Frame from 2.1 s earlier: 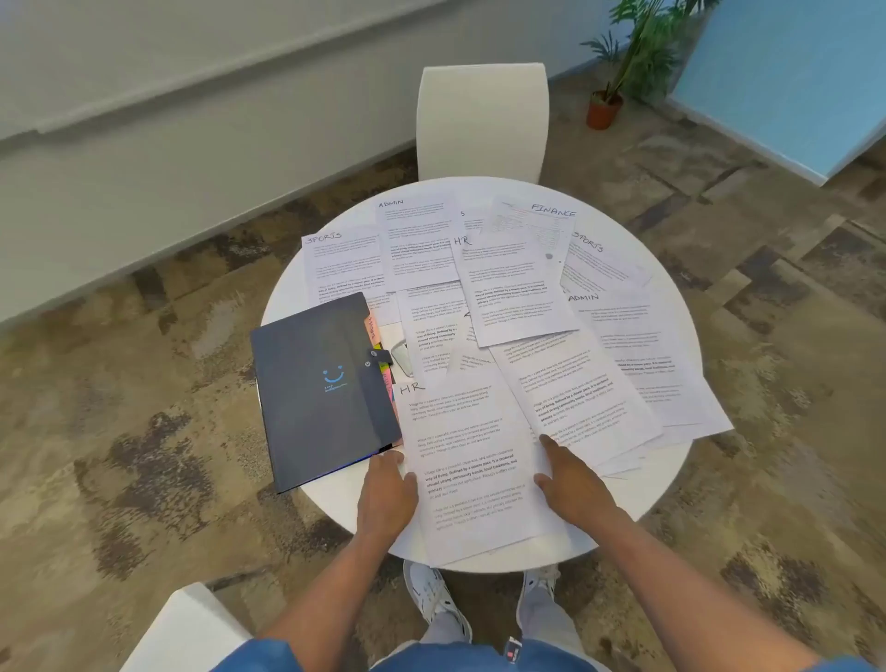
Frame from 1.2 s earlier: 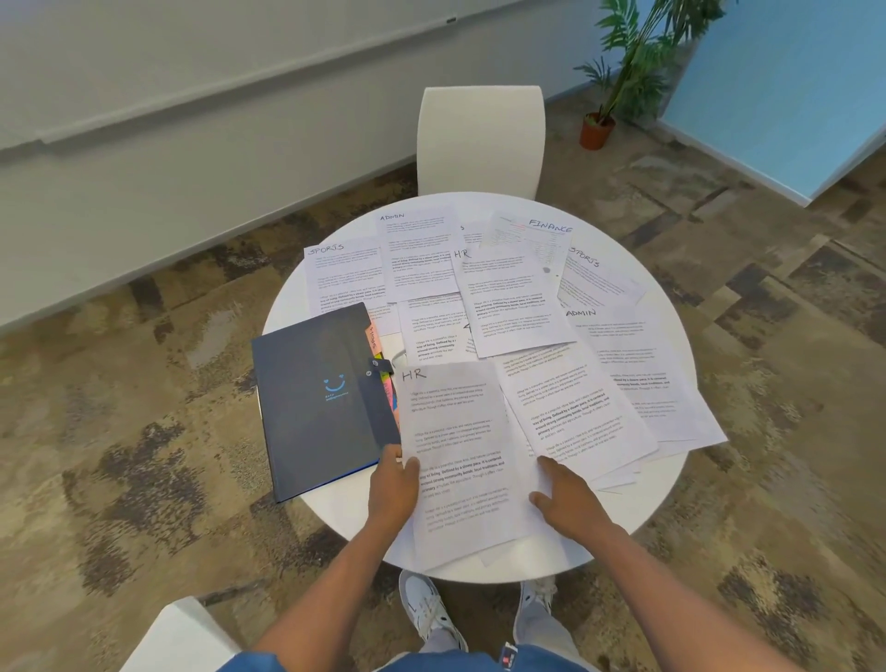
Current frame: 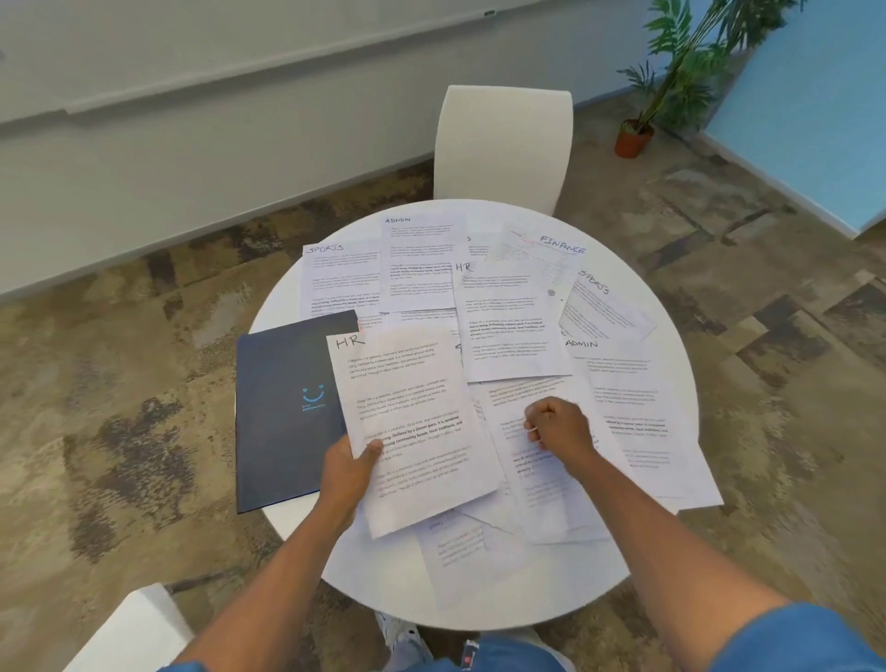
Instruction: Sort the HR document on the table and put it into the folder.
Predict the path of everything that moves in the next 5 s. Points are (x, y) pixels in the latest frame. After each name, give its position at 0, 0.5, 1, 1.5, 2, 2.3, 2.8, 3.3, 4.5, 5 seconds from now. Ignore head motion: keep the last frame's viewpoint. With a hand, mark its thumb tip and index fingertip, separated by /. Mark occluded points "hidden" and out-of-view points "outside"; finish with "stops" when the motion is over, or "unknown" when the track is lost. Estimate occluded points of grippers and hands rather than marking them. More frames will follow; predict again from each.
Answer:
white printed sheet marked HR: (414, 427) (423, 420) (420, 422) (423, 424) (384, 426) hidden hidden hidden hidden hidden
white printed sheet marked HR: (508, 316) (511, 313) (506, 314) (500, 329) (458, 413) (445, 434) (443, 395) (463, 369) (454, 435) (429, 455)
white printed sheet marked HR: (543, 468) (543, 468) (543, 468) (543, 468) (543, 468) (543, 468) (543, 468) (543, 468) (543, 468) (551, 444)
left hand: (379, 441)/(378, 429) (392, 434)/(389, 427) (384, 433)/(382, 425) (387, 432)/(386, 421) (392, 429)/(403, 430) (408, 447)/(404, 438) (414, 418)/(414, 407) (428, 406)/(423, 397) (408, 443)/(412, 436) (381, 465)/(385, 458)
right hand: (537, 416)/(530, 416) (544, 356)/(577, 351) (562, 365)/(562, 358) (564, 382)/(562, 375) (535, 455)/(530, 448) (526, 463)/(521, 457) (516, 419)/(519, 392) (523, 387)/(520, 368) (560, 426)/(562, 421) (586, 458)/(612, 431)

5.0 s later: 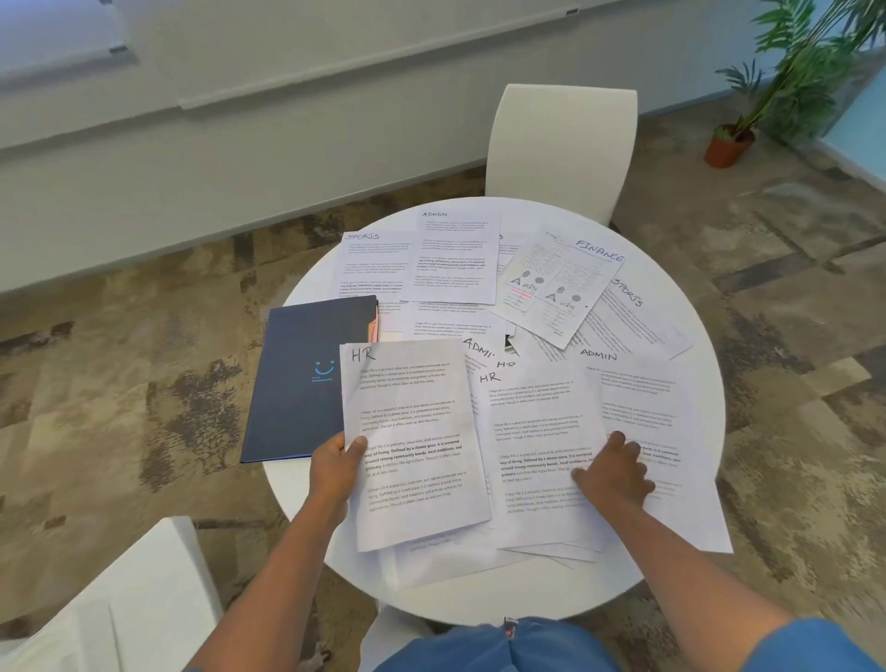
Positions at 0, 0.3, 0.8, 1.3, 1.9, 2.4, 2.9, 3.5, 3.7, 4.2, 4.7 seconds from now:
white printed sheet marked HR: (414, 441) (410, 439) (411, 439) (395, 445) hidden hidden hidden hidden hidden hidden hidden
white printed sheet marked HR: (541, 452) (545, 448) (554, 396) (472, 426) (457, 446) (442, 446) (440, 432) (433, 431) (436, 429) (438, 440) (427, 448)
white printed sheet marked HR: hidden hidden (559, 446) (559, 446) (559, 446) (559, 446) (559, 446) (559, 446) (559, 446) (559, 446) (541, 457)
left hand: (361, 439)/(367, 434) (358, 438)/(364, 432) (364, 436)/(370, 432) (394, 432)/(405, 426) (400, 427)/(407, 427) (398, 438)/(399, 426) (395, 431)/(397, 418) (408, 440)/(396, 423) (409, 439)/(399, 423) (404, 435)/(401, 426) (391, 440)/(391, 433)
right hand: (577, 473)/(612, 449) (602, 460)/(606, 447) (606, 423)/(607, 425) (529, 438)/(532, 437) (517, 453)/(518, 454) (507, 444)/(510, 453) (479, 433)/(485, 414) (491, 433)/(493, 413) (495, 431)/(493, 416) (528, 414)/(534, 423) (566, 478)/(604, 460)

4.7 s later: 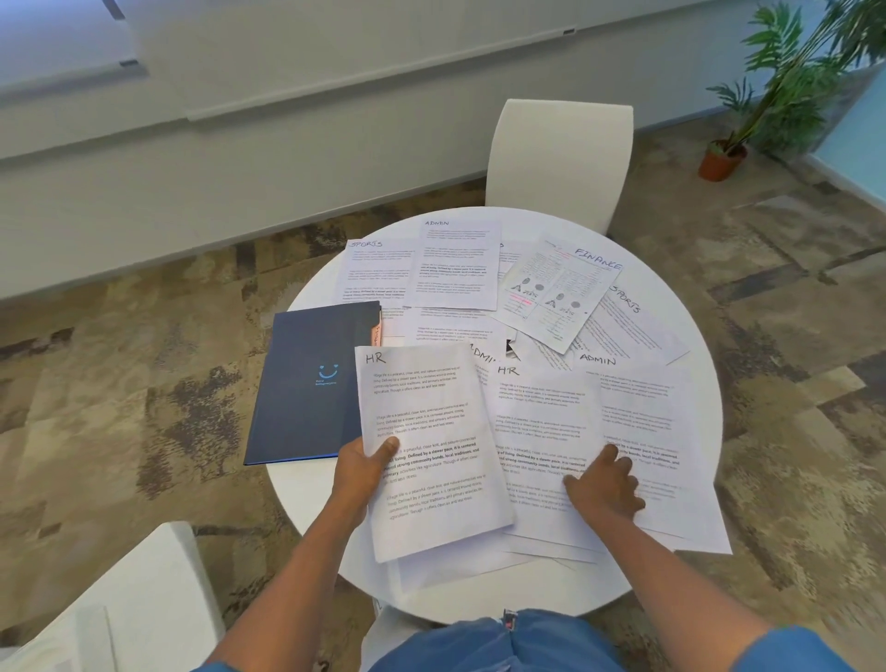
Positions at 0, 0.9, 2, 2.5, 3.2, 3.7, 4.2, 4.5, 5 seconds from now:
white printed sheet marked HR: (545, 452) (588, 401) (480, 455) (480, 444) (458, 432) (466, 420) (439, 408) (373, 402) (365, 369)
left hand: (396, 441)/(396, 434) (388, 432)/(390, 430) (432, 426)/(427, 416) (437, 424)/(432, 409) (427, 425)/(414, 406) (421, 427)/(420, 408) (396, 419)/(402, 413) (368, 424)/(376, 421) (342, 414)/(319, 398)
right hand: (567, 480)/(605, 462) (632, 424)/(628, 426) (523, 437)/(523, 439) (515, 432)/(523, 407) (519, 420)/(518, 405) (522, 424)/(522, 412) (506, 410)/(509, 404) (488, 420)/(485, 413) (499, 426)/(499, 420)

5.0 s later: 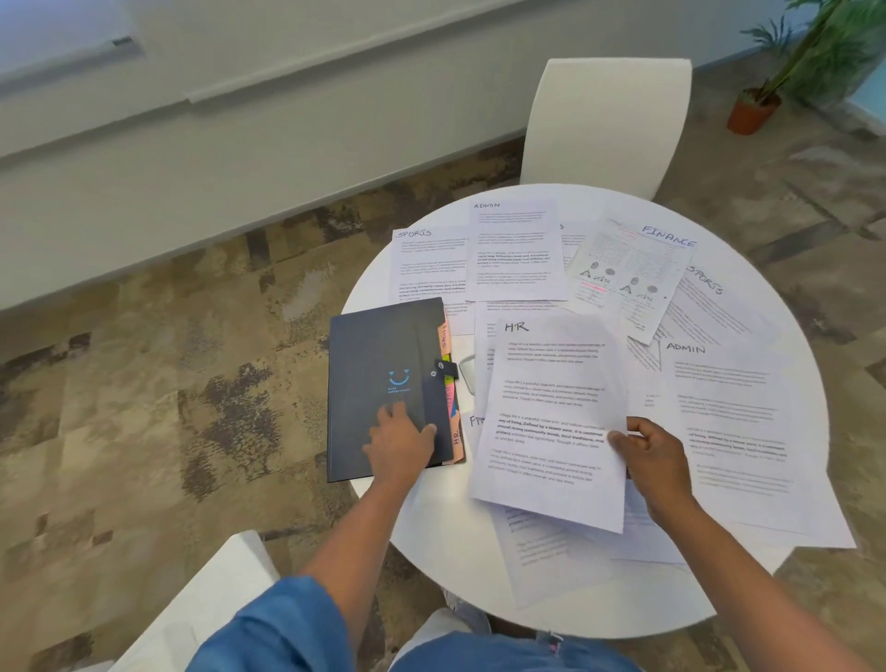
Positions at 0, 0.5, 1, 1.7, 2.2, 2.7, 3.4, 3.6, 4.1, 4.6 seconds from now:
white printed sheet marked HR: (552, 416) (561, 437) (561, 415) (552, 418) (544, 421) (547, 423) stops
navy folder with smiley logo: (390, 387) (390, 390) (388, 385) (374, 382) (378, 386) (369, 385) (374, 385) (376, 384) (380, 386) (386, 392)
left hand: (431, 426)/(401, 410) (453, 428)/(419, 392) (439, 418)/(437, 387) (419, 425)/(399, 389) (412, 427)/(409, 404) (426, 430)/(396, 393) (419, 438)/(402, 393) (409, 440)/(402, 391) (412, 453)/(415, 393) (420, 448)/(417, 434)
right hand: (610, 434)/(611, 428) (616, 456)/(614, 448) (614, 437)/(613, 430) (611, 441)/(611, 434) (604, 440)/(603, 432) (606, 436)/(604, 428) (609, 439)/(607, 432) stops

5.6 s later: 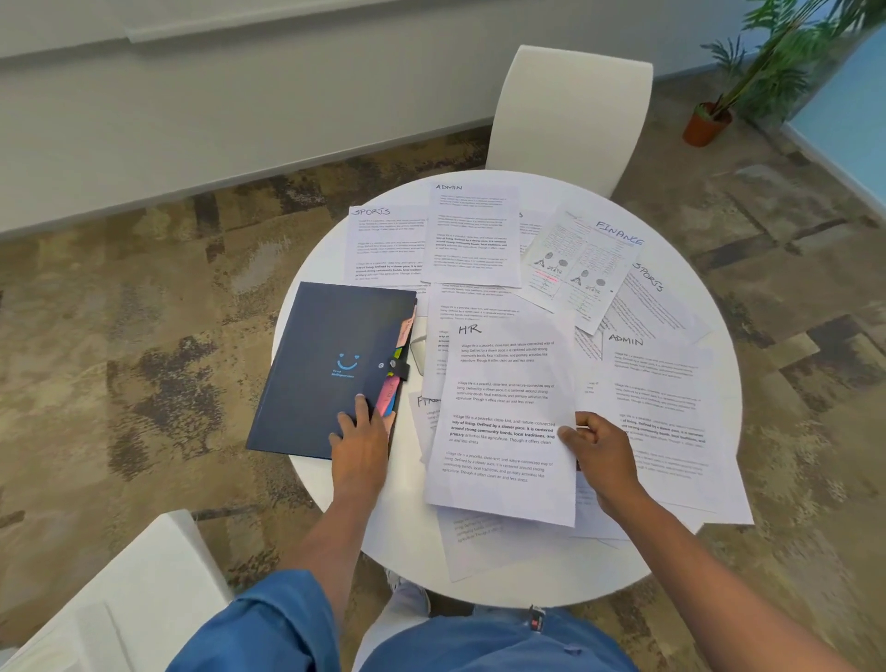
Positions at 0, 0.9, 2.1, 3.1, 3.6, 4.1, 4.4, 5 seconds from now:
white printed sheet marked HR: (505, 414) (475, 349) (437, 315) (397, 339) (388, 340) (380, 351) (387, 349) (390, 353)
navy folder with smiley logo: (335, 369) (320, 361) (326, 358) (318, 340) (324, 335) stops
left hand: (368, 452)/(363, 419) (344, 419)/(347, 374) (360, 416)/(363, 370) (350, 401)/(353, 356) (353, 398)/(357, 353) (356, 395)/(358, 351) (360, 391)/(360, 347) (360, 399)/(364, 355)
right hand: (561, 430)/(559, 423) (521, 372)/(522, 369) (491, 335)/(485, 330) (430, 340)/(435, 330) (391, 342)/(394, 339) (383, 338)/(385, 335) (397, 388)/(392, 364) (407, 385)/(401, 370)

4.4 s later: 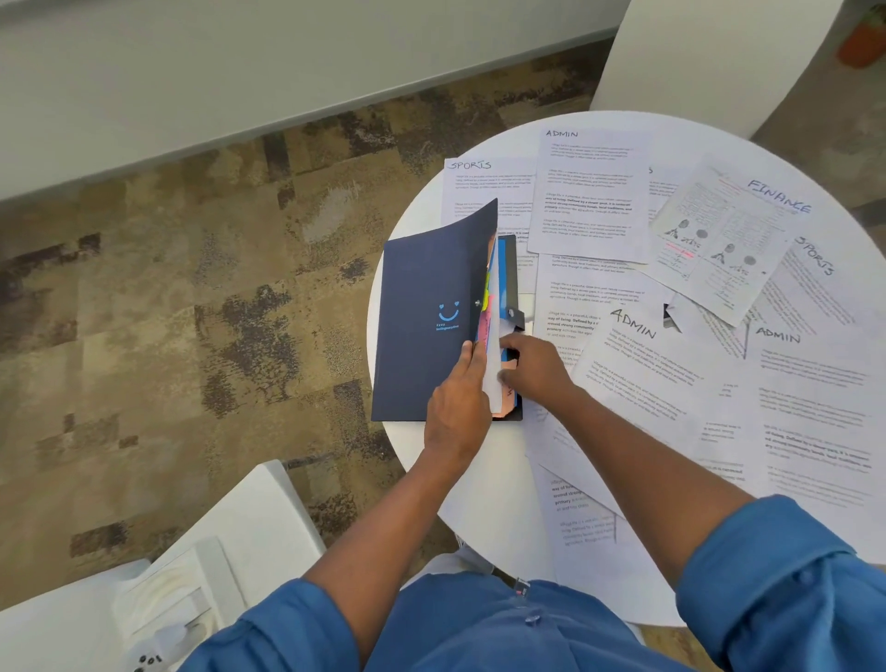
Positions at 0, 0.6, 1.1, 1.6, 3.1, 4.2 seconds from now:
white printed sheet marked HR: (494, 333) (496, 336) (479, 324) (472, 315) (568, 321) (529, 302)
navy folder with smiley logo: (435, 319) (435, 317) (425, 306) stops
left hand: (473, 385)/(473, 336) (468, 391)/(473, 342) (449, 385)/(458, 336) (448, 381)/(453, 333) (454, 377)/(459, 326) (453, 377)/(461, 327)
right hand: (504, 378)/(498, 349) (514, 374)/(506, 356) (493, 325)/(487, 330) (465, 313)/(460, 322) (615, 351)/(614, 332) (571, 335)/(575, 315)

